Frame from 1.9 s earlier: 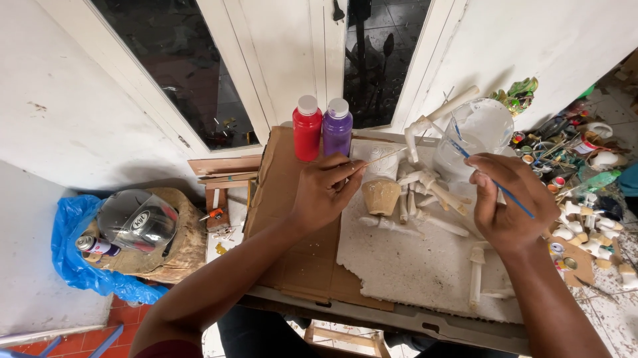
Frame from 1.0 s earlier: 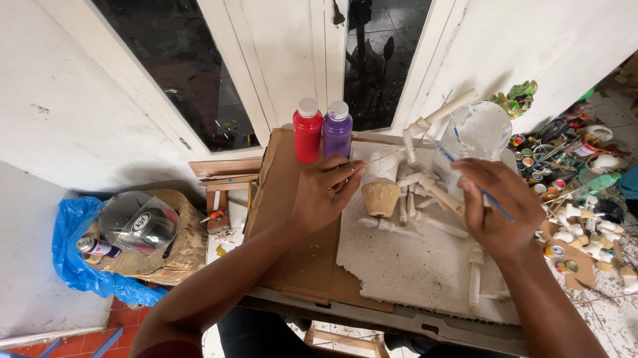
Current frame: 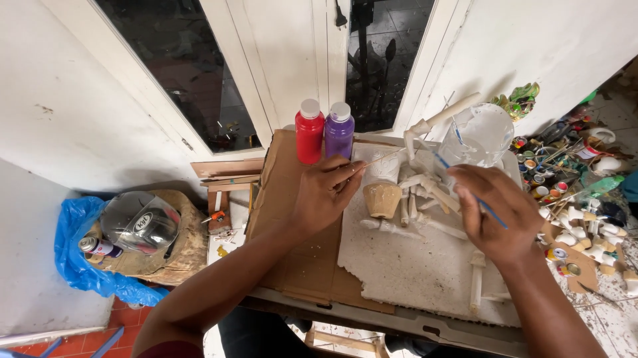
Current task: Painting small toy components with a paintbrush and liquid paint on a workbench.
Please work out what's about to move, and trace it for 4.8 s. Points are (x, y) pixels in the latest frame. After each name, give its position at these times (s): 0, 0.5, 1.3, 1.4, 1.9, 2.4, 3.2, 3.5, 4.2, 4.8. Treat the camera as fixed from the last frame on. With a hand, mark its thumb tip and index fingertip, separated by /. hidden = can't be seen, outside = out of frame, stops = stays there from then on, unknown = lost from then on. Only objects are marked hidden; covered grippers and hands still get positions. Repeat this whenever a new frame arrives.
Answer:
blue-handled paintbrush: (463, 181) (468, 180) (464, 180) (468, 175) (464, 170) (463, 170) (467, 165) (469, 165) (520, 141) (539, 153)
bent wooden toy limb on a thin stick: (422, 127) (422, 126) (416, 118) stops
right hand: (459, 183)/(453, 175) (465, 184)/(459, 170) (466, 185)/(455, 173) (471, 180)/(459, 166) (466, 175)/(456, 165) (462, 176)/(455, 166) (471, 171)/(460, 160) (470, 173)/(459, 160) (516, 136)/(515, 140) (534, 147)/(523, 150)

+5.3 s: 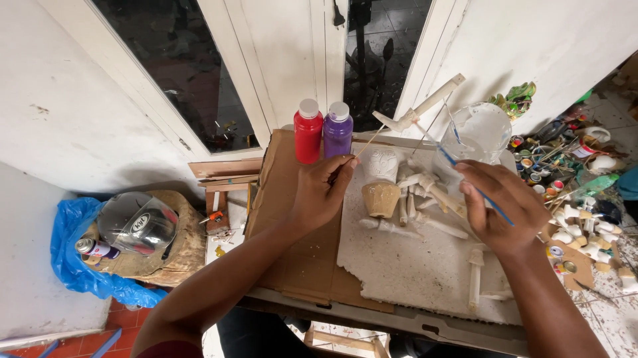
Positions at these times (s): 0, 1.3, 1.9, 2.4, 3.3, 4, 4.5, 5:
blue-handled paintbrush: (466, 175) (512, 139) (499, 168) (461, 175) (454, 174) (449, 176) (445, 175) (462, 164)
right hand: (464, 182)/(463, 173) (501, 137)/(505, 148) (499, 170)/(496, 163) (466, 182)/(456, 172) (452, 179)/(446, 170) (452, 183)/(443, 172) (451, 185)/(441, 174) (467, 172)/(458, 160)

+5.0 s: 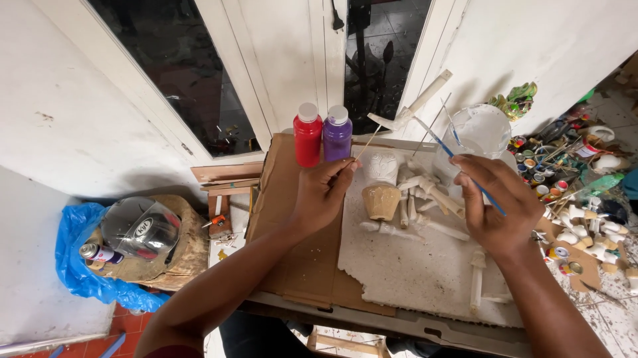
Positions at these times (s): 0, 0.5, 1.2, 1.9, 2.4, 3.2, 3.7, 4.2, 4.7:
blue-handled paintbrush: (461, 167) (444, 178) (448, 181) (450, 180) (462, 177) (468, 182) (460, 177) (460, 175) (467, 167)
bent wooden toy limb on a thin stick: (406, 114) (411, 120) (418, 127) (416, 127) (418, 128) (417, 126) (409, 121) stops
left hand: (351, 169)/(358, 162) (354, 169)/(361, 164) (358, 172)/(366, 166) (358, 172)/(366, 165) (357, 173)/(365, 164) (356, 173)/(364, 167) (355, 172)/(363, 171) stops
right hand: (466, 175)/(456, 163) (447, 188)/(438, 177) (452, 186)/(443, 176) (452, 189)/(445, 178) (464, 181)/(453, 172) (469, 183)/(457, 175) (462, 184)/(450, 175) (465, 179)/(451, 171) (472, 177)/(462, 164)

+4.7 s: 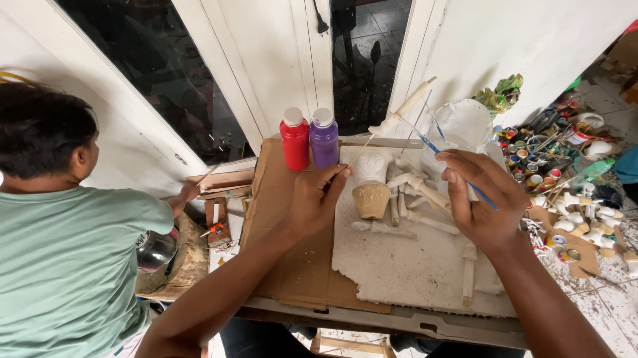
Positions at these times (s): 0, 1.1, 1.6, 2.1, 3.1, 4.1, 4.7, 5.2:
blue-handled paintbrush: (448, 161) (448, 162) (431, 176) (438, 169) (447, 169) (503, 132) (493, 132) (527, 147)
right hand: (453, 171)/(442, 159) (453, 171)/(444, 159) (434, 177)/(419, 173) (441, 172)/(429, 167) (448, 174)/(436, 162) (497, 130)/(499, 138) (480, 133)/(481, 133) (524, 145)/(512, 138)

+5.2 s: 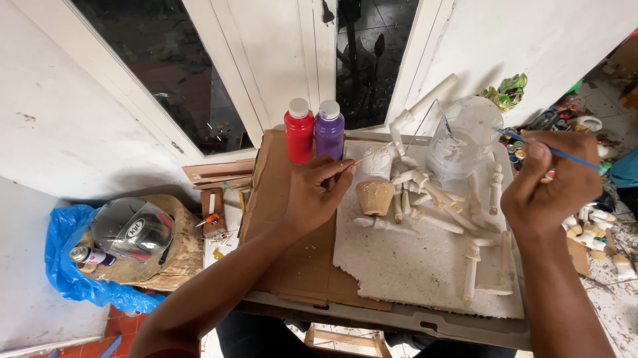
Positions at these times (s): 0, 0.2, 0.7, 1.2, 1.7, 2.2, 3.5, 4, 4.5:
blue-handled paintbrush: (544, 148) (531, 180) (456, 180) (445, 187) (421, 199) (428, 193) (455, 203) (484, 201) (461, 190)
bent wooden toy limb on a thin stick: (406, 117) (405, 119) (412, 124) (414, 127) (413, 129) (415, 130) (422, 139) (427, 151) (428, 156)
right hand: (542, 146)/(528, 138) (532, 176)/(516, 166) (457, 186)/(447, 173) (448, 191)/(436, 183) (423, 191)/(414, 193) (428, 193)/(417, 190) (456, 208)/(444, 193) (486, 209)/(473, 191) (463, 196)/(449, 180)

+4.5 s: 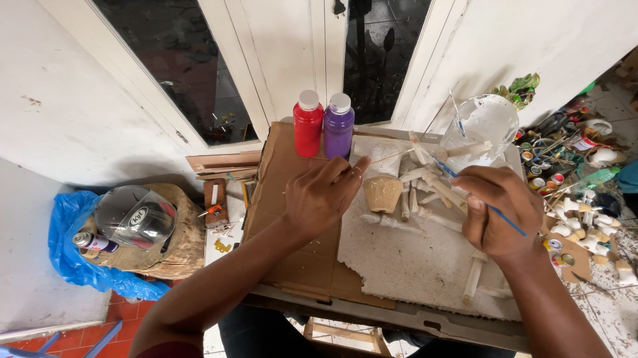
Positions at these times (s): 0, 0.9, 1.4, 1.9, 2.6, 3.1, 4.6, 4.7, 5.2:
blue-handled paintbrush: (473, 191) (432, 208) (438, 205) (450, 222) (472, 219) (493, 221) (544, 139) (566, 147) (484, 185)
bent wooden toy limb on a thin stick: (439, 155) (440, 157) (443, 160) (441, 157) (440, 157) (441, 153) (419, 115) (416, 112) (425, 121)
right hand: (475, 197)/(460, 180) (438, 213)/(424, 205) (440, 203)/(429, 202) (446, 232)/(441, 218) (475, 228)/(462, 212) (495, 230)/(482, 212) (539, 131)/(528, 138) (564, 147)/(549, 137) (466, 168)/(477, 159)

